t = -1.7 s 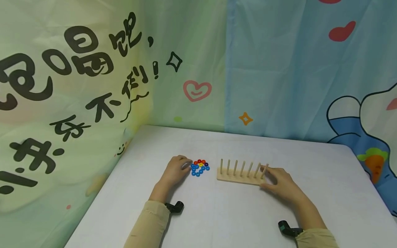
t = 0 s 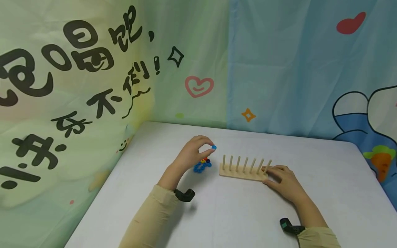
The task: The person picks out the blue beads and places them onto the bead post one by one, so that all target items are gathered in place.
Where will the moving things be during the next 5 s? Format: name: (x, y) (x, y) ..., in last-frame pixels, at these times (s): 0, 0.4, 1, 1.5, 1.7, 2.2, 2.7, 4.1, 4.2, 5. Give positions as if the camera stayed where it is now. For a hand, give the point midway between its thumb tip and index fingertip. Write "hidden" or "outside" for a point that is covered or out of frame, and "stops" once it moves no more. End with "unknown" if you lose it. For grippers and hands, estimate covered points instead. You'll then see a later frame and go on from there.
blue bead: (214, 147) (223, 152) (224, 158) (224, 164) (223, 165) stops
blue bead: hidden hidden hidden hidden hidden hidden hidden (192, 167) (192, 167) (197, 154)
left hand: (218, 149) (227, 152) (228, 158) (227, 164) (227, 164) (227, 166) (215, 159) (198, 168) (197, 167) (203, 155)

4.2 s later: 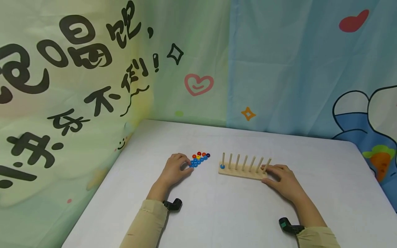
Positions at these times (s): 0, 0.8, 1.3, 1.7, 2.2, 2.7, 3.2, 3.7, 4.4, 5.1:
blue bead: (191, 166) (197, 153) (212, 147) (221, 149) (224, 154) (223, 161) (223, 165) stops
left hand: (196, 166) (202, 153) (217, 148) (225, 150) (228, 154) (227, 161) (227, 164) (224, 162) (196, 158) (197, 161)

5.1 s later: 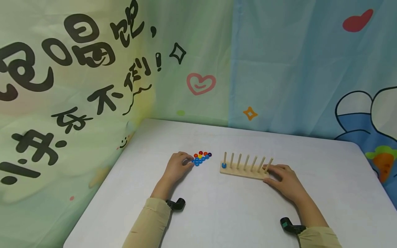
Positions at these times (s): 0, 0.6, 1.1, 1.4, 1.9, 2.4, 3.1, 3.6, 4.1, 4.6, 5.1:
blue bead: (194, 161) (193, 161) (192, 160) (195, 156) (207, 147) (222, 148) (226, 154) (225, 161) stops
left hand: (198, 161) (199, 161) (198, 158) (200, 155) (213, 147) (227, 148) (230, 154) (229, 161) (229, 163) (215, 159) (201, 161)

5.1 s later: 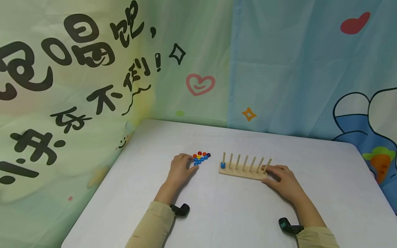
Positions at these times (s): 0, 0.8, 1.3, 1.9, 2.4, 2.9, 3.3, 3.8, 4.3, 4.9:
blue bead: (195, 164) (196, 162) (201, 160) (211, 153) (223, 150) (224, 153) (224, 157) (223, 161) stops
left hand: (200, 161) (201, 163) (205, 160) (216, 154) (228, 150) (229, 152) (228, 157) (228, 161) (225, 161) (203, 159)

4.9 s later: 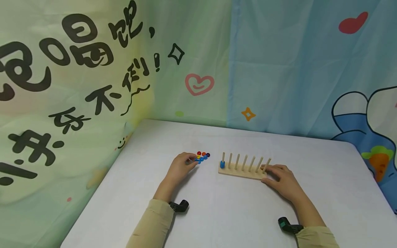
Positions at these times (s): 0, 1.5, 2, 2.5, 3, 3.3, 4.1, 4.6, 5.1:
blue bead: (196, 160) (195, 161) (195, 156) (207, 148) (223, 149) (224, 151) (223, 159) stops
left hand: (203, 159) (201, 160) (202, 156) (213, 147) (228, 149) (230, 152) (228, 159) (228, 161) (213, 159)

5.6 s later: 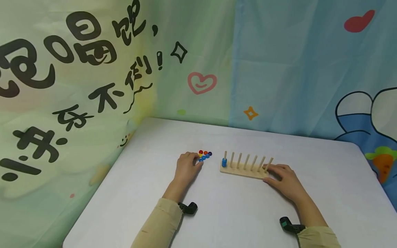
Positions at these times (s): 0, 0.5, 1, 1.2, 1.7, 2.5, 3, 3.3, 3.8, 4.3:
blue bead: (200, 161) (201, 160) (203, 157) (206, 156) (215, 149) (226, 152) (225, 156) stops
left hand: (206, 159) (206, 159) (209, 156) (211, 155) (221, 149) (231, 151) (230, 156) (229, 158) (226, 158) (209, 157)

